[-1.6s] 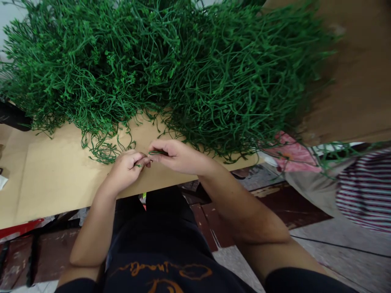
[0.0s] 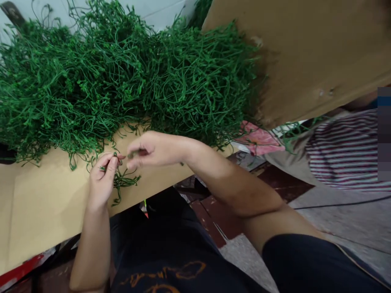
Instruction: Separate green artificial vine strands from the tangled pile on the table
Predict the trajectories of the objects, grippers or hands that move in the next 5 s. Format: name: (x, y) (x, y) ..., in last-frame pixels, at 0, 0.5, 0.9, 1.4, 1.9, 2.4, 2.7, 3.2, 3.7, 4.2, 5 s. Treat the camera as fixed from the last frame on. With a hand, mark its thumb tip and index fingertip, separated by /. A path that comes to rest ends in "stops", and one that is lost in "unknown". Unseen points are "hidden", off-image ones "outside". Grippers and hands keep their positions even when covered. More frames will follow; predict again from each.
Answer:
small bunch of green artificial vine strands: (121, 177) (119, 179) (108, 182) (107, 164) (113, 162) (114, 160) (114, 160) (118, 161) (120, 163) stops
left hand: (117, 158)/(122, 160) (122, 160)/(124, 161) (87, 169)/(101, 167) (87, 156)/(94, 150) (102, 163)/(104, 162) (117, 157)/(107, 141) (107, 150)/(109, 148) (113, 152)/(111, 149) (114, 153)/(111, 160) (115, 164)/(117, 172) (106, 142)/(115, 147)
right hand: (127, 171)/(134, 169) (120, 149)/(128, 152) unknown

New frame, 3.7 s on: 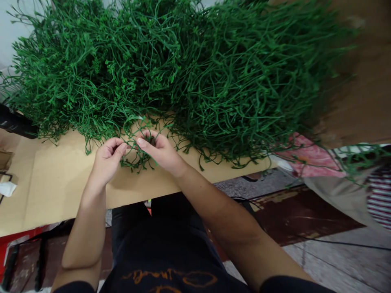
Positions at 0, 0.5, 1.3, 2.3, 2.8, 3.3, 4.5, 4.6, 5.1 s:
small bunch of green artificial vine strands: (136, 155) (135, 152) (136, 154) (138, 154) (143, 145) (147, 155) (139, 157) stops
left hand: (130, 143)/(126, 150) (130, 154)/(130, 163) (126, 130)/(133, 136) (130, 143)/(132, 148) (129, 148)/(130, 154) (206, 80)/(207, 89) (134, 144)/(130, 156) (136, 147)/(130, 159) (136, 158)/(129, 172)
right hand: (135, 142)/(139, 144) (134, 148)/(138, 155) (132, 143)/(135, 145) (135, 140)/(135, 146) (140, 134)/(145, 138) (137, 133)/(138, 141) (132, 138)/(136, 146) stops

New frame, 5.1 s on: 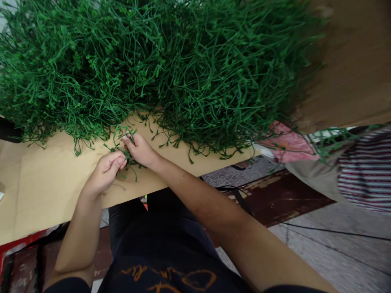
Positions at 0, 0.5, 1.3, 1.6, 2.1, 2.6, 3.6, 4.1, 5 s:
small bunch of green artificial vine strands: (126, 153) (128, 152) (128, 153) (130, 153) (132, 155) (135, 156) (131, 156) (128, 153) (127, 156)
left hand: (125, 157)/(120, 171) (111, 149)/(115, 155) (118, 152)/(119, 149) (124, 148)/(120, 149) (123, 147)/(123, 147) (127, 151)/(126, 159) (168, 82)/(166, 89) (120, 134)/(125, 137) (128, 138)/(126, 142)
right hand: (120, 137)/(125, 144) (119, 138)/(120, 142) (119, 138)/(124, 145) (121, 143)/(127, 145) (123, 143)/(129, 143) (123, 141)/(130, 144) (122, 134)/(125, 141) (126, 125)/(126, 140) (122, 129)/(123, 141)

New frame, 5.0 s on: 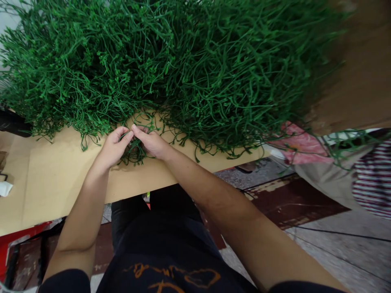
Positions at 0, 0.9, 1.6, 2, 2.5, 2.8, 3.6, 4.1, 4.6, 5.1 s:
small bunch of green artificial vine strands: (133, 151) (139, 157) (137, 143) (136, 137) (113, 125) (100, 129) (106, 131) (111, 138) (109, 140) (105, 148)
left hand: (134, 133)/(133, 138) (111, 121)/(115, 145) (107, 65)/(113, 92) (159, 81)/(155, 78) (107, 122)/(103, 124) (91, 122)/(83, 122) (105, 134)/(100, 129) (106, 137)/(105, 131) (88, 130)/(90, 137) (91, 130)/(94, 138)
right hand: (129, 124)/(129, 137) (131, 127)/(138, 140) (145, 109)/(140, 124) (151, 104)/(142, 119) (137, 124)/(138, 125) (119, 181)/(118, 167) (238, 9)/outside (119, 130)/(119, 128) (122, 123)/(123, 127) (105, 144)/(103, 138)

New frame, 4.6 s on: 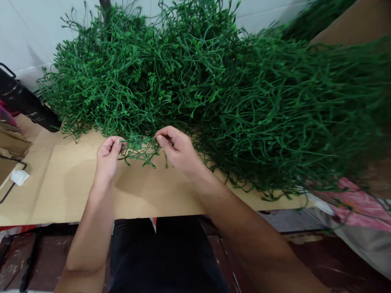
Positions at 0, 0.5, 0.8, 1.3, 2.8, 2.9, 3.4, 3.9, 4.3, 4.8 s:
small bunch of green artificial vine strands: (140, 151) (135, 159) (147, 156) (146, 157) (142, 165) (143, 167) (144, 164) (144, 170) (140, 164) (135, 160)
left hand: (123, 138)/(121, 143) (126, 137)/(125, 146) (116, 136)/(114, 140) (137, 145)/(133, 145) (127, 142)/(132, 141) (134, 144)/(135, 142) (139, 146)/(130, 142) (142, 148)/(135, 146) (128, 139)/(122, 141) (128, 133)/(120, 135)
right hand: (158, 137)/(157, 141) (137, 155)/(135, 148) (147, 144)/(150, 142) (143, 145)/(149, 140) (146, 148)/(147, 149) (143, 150)/(147, 149) (158, 145)/(157, 132) (143, 155)/(146, 158) (139, 165)/(147, 172) (145, 154)/(148, 156)

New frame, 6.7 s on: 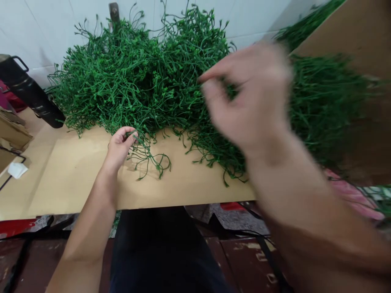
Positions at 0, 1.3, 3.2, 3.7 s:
small bunch of green artificial vine strands: (147, 157) (146, 156) (148, 150) (156, 152)
left hand: (139, 135)/(135, 133) (139, 136)/(138, 133) (135, 132)/(136, 126) (147, 133)/(142, 126)
right hand: (184, 105)/(176, 101) (144, 139)/(137, 134) (230, 79)/(222, 68) (151, 129)/(154, 134)

